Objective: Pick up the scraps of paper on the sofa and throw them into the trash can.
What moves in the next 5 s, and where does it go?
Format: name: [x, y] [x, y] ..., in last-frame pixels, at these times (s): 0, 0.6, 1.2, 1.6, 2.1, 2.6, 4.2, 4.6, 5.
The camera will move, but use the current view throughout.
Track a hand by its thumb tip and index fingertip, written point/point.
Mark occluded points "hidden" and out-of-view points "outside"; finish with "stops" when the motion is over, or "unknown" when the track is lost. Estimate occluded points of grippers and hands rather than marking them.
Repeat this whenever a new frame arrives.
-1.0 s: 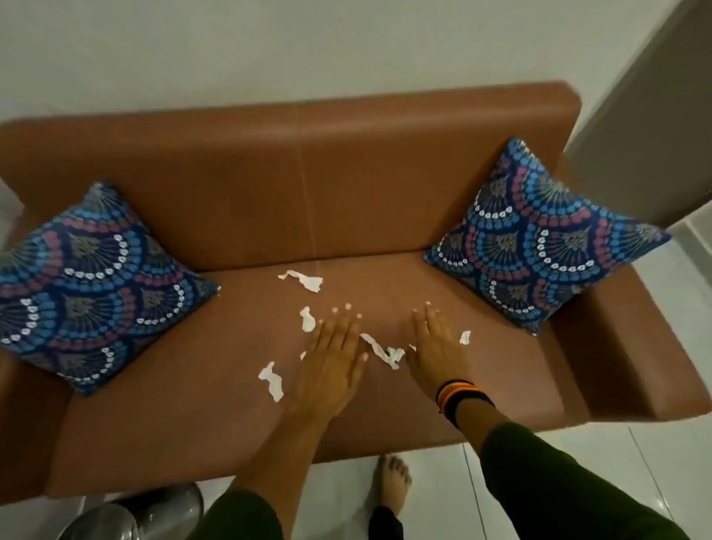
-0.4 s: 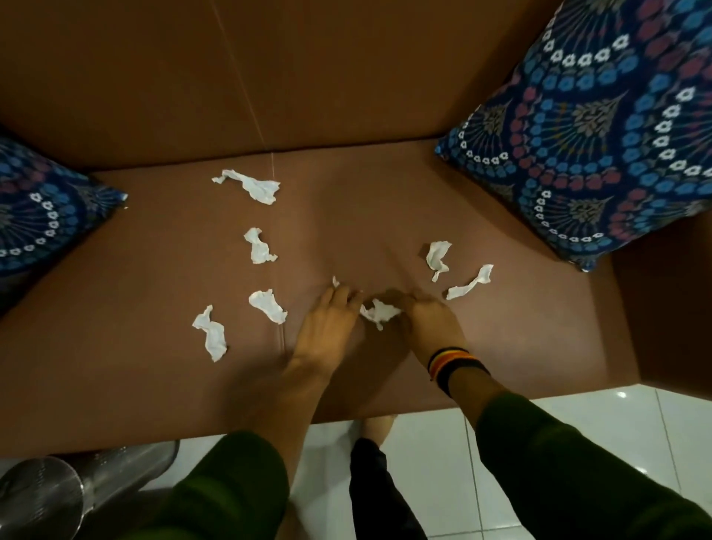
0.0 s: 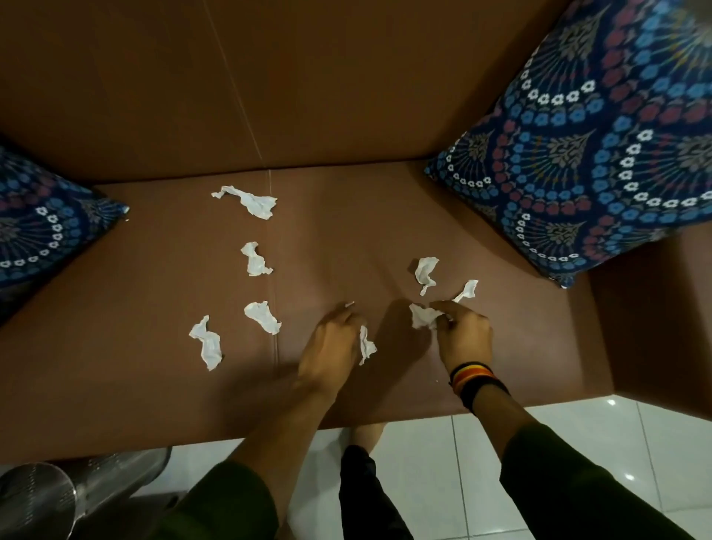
long white paper scrap: [253, 202] [253, 202] [253, 202] [253, 202] [253, 202] [253, 202] [249, 199] [182, 320] outside
white paper scrap: [256, 261] [256, 261] [256, 261] [256, 261] [256, 261] [256, 261] [268, 230] [211, 341] [47, 493]
white paper scrap: [263, 316] [263, 316] [263, 316] [263, 316] [263, 316] [263, 316] [232, 286] [146, 359] hidden
white paper scrap: [207, 343] [207, 343] [207, 343] [207, 343] [207, 343] [207, 343] [238, 304] [148, 375] outside
twisted white paper scrap: [365, 344] [417, 323] [209, 437] outside outside hidden hidden hidden hidden
crumpled white paper scrap: [424, 316] [448, 342] [258, 408] [61, 523] [21, 525] hidden hidden hidden hidden
folded white paper scrap: [426, 273] [422, 278] [184, 404] outside outside hidden hidden hidden hidden
thin white paper scrap: [466, 292] [460, 316] [236, 386] outside hidden hidden hidden hidden hidden
left hand: [362, 335]/[362, 319] [406, 321]/[411, 303] [177, 438]/[194, 414] outside outside outside [227, 301]/[233, 294] [136, 392]/[146, 375] outside
right hand: [445, 320]/[435, 306] [452, 336]/[463, 332] [275, 401]/[266, 392] outside/[46, 526] [11, 520]/[13, 517] [62, 497]/[15, 467] [259, 224]/[253, 210] [206, 344]/[195, 345] [14, 516]/[11, 510]

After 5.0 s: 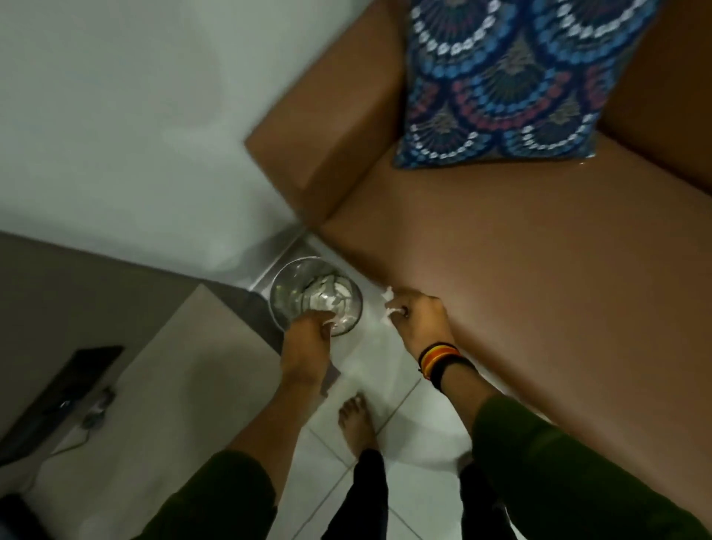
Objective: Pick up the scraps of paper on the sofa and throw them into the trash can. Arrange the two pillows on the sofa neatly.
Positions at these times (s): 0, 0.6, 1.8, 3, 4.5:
long white paper scrap: [388, 295] [318, 283] hidden hidden hidden
white paper scrap: [394, 312] [323, 296] hidden hidden hidden
white paper scrap: [332, 321] [301, 304] hidden hidden hidden
blue patterned pillow: [512, 72] [512, 72] [544, 10] outside outside
left hand: [323, 325]/[332, 321] [297, 310]/[297, 295] [529, 66]/[464, 40] outside outside
right hand: [395, 314]/[389, 306] [330, 300]/[324, 284] [622, 21]/[650, 29] outside outside

